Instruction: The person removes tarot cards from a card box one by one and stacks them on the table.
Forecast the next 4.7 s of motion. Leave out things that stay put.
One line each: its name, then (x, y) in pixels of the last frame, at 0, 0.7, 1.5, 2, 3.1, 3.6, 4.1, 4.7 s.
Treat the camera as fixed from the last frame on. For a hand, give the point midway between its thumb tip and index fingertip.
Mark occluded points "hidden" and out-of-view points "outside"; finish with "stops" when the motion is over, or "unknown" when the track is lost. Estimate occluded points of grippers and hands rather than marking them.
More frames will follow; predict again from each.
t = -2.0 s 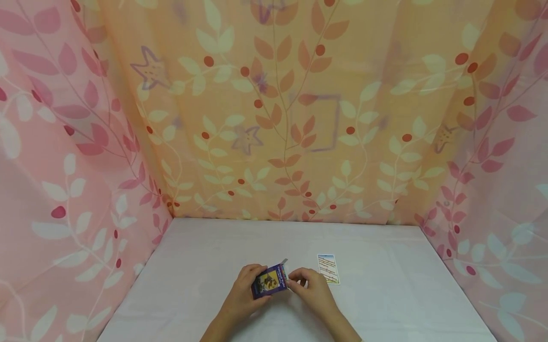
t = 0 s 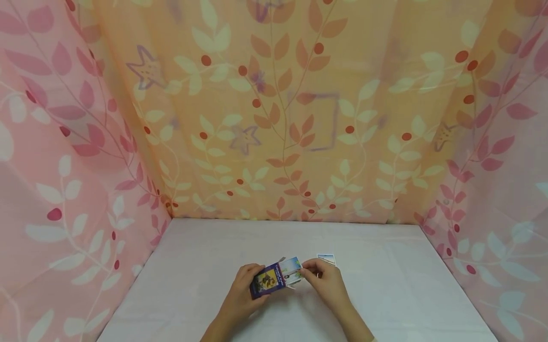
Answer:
tarot card with red figure on green grass: (290, 269) (296, 266) (303, 263) (310, 263) (325, 263) (327, 265) stops
right hand: (299, 271) (309, 263) (321, 257) (327, 255) (335, 249) (333, 249) (331, 252) (328, 252)

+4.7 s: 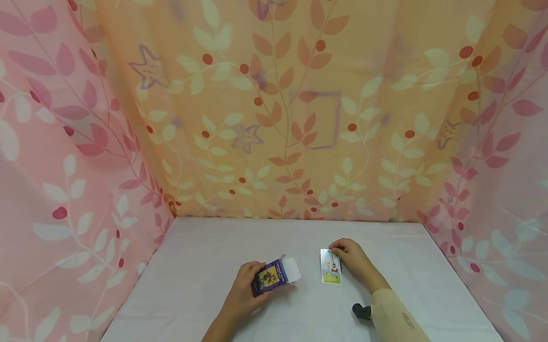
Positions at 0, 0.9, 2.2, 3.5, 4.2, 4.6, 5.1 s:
right hand: (331, 250) (330, 252) (330, 247) (312, 259) (303, 265) (298, 270) (292, 275)

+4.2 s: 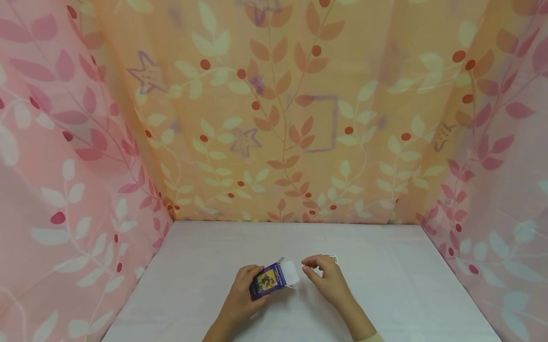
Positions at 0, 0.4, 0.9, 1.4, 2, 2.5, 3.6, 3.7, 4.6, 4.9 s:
right hand: (302, 268) (296, 272) (290, 278) (287, 281) (285, 282) (284, 283) (288, 283) (288, 283) (293, 275) (294, 274)

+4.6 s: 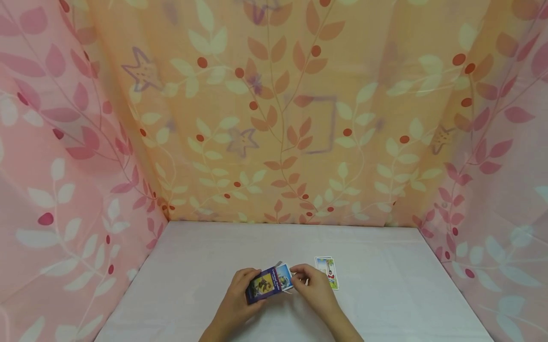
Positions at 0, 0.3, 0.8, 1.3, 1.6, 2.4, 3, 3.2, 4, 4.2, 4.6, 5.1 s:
light blue tarot card with robed figure: (283, 276) (285, 276) (286, 274) (289, 271) (292, 270) (302, 268) (308, 269) (312, 267) (319, 266) (320, 266) (322, 267) (324, 269)
right hand: (289, 278) (291, 277) (295, 274) (302, 270) (306, 267) (318, 259) (323, 258) (327, 254) stops

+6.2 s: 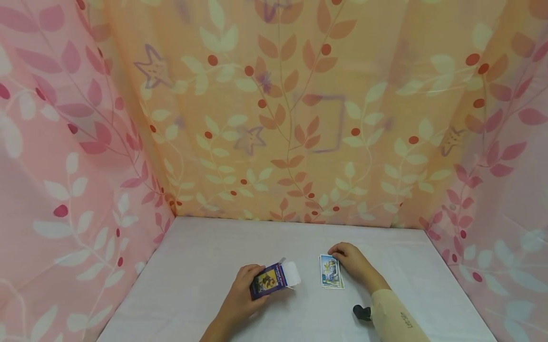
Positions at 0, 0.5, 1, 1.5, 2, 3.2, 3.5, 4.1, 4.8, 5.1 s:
right hand: (331, 256) (331, 256) (331, 255) (326, 255) (323, 258) (300, 268) (296, 272) (291, 277) (287, 280) (286, 281)

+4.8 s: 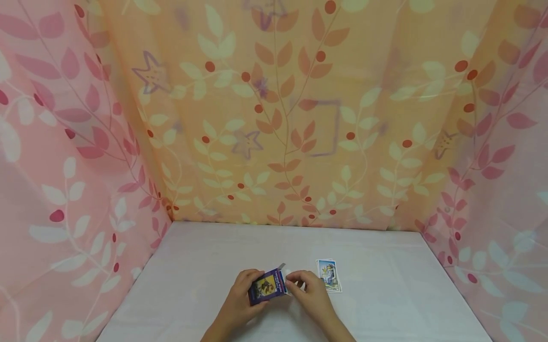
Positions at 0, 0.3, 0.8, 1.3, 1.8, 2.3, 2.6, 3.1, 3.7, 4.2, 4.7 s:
deep blue tarot card with yellow moon: hidden hidden hidden (284, 279) (285, 280) (287, 278) (288, 276) (292, 274) (295, 273) (297, 272) (301, 270)
right hand: (284, 283) (283, 284) (284, 287) (285, 287) (288, 284) (292, 278) (296, 275) (301, 272) (307, 268) (312, 266) (316, 264)

